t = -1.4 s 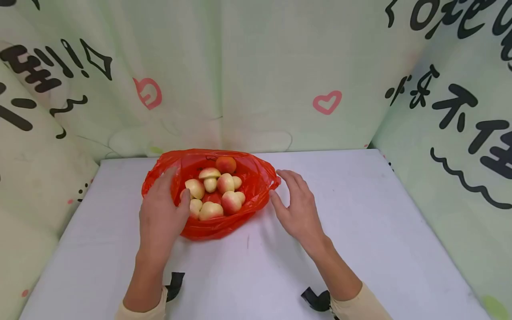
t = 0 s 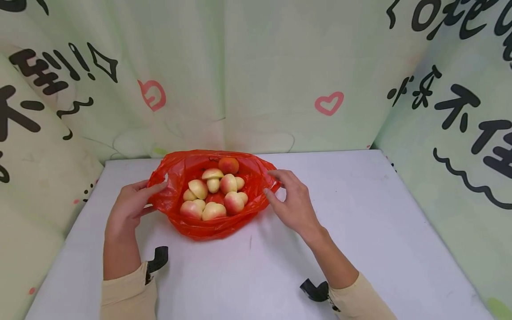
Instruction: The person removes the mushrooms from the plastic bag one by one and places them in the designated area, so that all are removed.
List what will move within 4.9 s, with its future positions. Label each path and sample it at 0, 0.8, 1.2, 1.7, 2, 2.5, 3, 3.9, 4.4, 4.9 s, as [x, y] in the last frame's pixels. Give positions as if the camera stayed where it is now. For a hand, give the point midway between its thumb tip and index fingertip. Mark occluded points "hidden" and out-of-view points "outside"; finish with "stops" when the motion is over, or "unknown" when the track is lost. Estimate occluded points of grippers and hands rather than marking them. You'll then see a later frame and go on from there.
right hand: [272, 182] [265, 184] [257, 184] [246, 186] [244, 189] [243, 192] [240, 196] [238, 200] [240, 198] [241, 195]

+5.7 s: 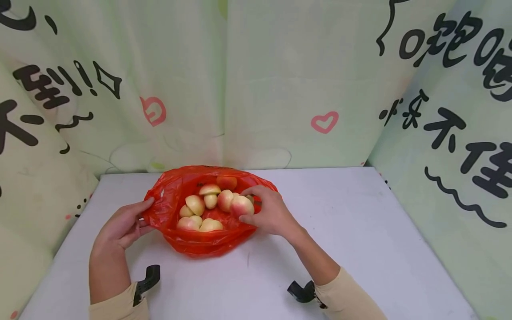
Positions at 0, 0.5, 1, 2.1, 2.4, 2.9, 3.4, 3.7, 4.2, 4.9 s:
pink and cream toy mushroom: [242, 207] [249, 199] [263, 189] [290, 180] [292, 185] [292, 192] [291, 195] stops
right hand: [248, 205] [256, 197] [270, 187] [297, 177] [297, 182] [296, 188] [295, 191] stops

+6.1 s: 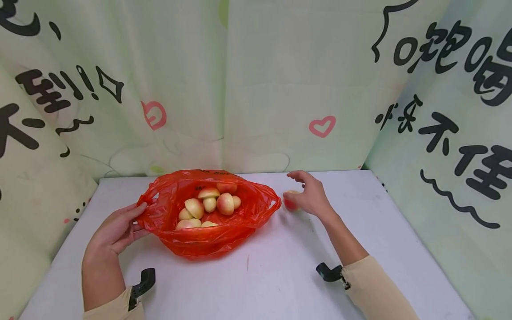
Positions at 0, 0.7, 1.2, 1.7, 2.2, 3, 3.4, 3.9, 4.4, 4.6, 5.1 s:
right hand: [292, 184] [282, 175] [265, 181] [248, 192] [235, 204] [223, 219] [218, 224] [215, 225] [212, 229] stops

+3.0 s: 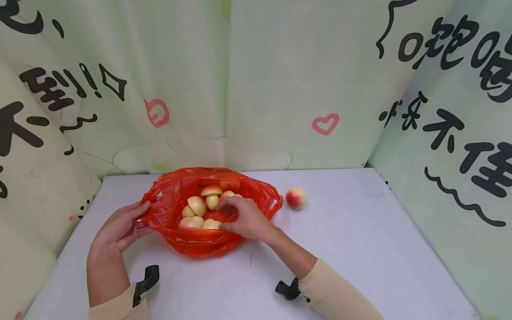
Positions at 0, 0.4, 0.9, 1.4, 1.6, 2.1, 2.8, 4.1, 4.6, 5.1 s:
pink and cream toy mushroom: [212, 225] [212, 225] [212, 225] [211, 230] [211, 230] [211, 231] [213, 228] [225, 219] [230, 218] [240, 217]
right hand: [226, 217] [221, 222] [218, 223] [215, 227] [215, 228] [215, 229] [217, 226] [229, 216] [233, 214] [244, 213]

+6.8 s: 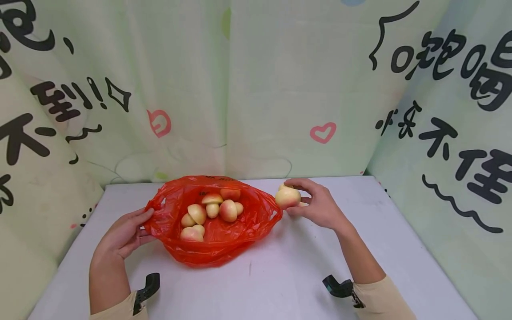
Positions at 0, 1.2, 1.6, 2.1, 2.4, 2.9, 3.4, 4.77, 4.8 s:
pink and cream toy mushroom: [288, 197] [306, 196] [310, 197] [315, 200] [317, 203] [319, 206] [316, 207] stops
right hand: [292, 195] [310, 193] [315, 194] [318, 197] [320, 200] [321, 202] [318, 203] [318, 197] [318, 196]

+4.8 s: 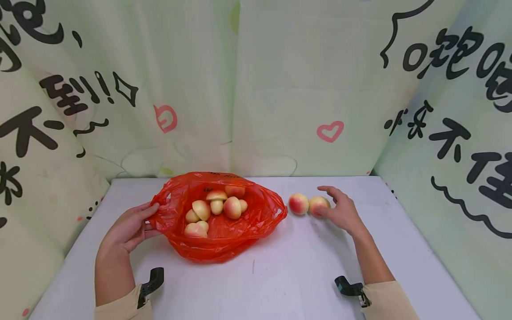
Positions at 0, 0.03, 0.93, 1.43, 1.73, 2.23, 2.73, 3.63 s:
right hand: [323, 196] [323, 195] [312, 184] [295, 186] [282, 189] [264, 194] [250, 198] [242, 202]

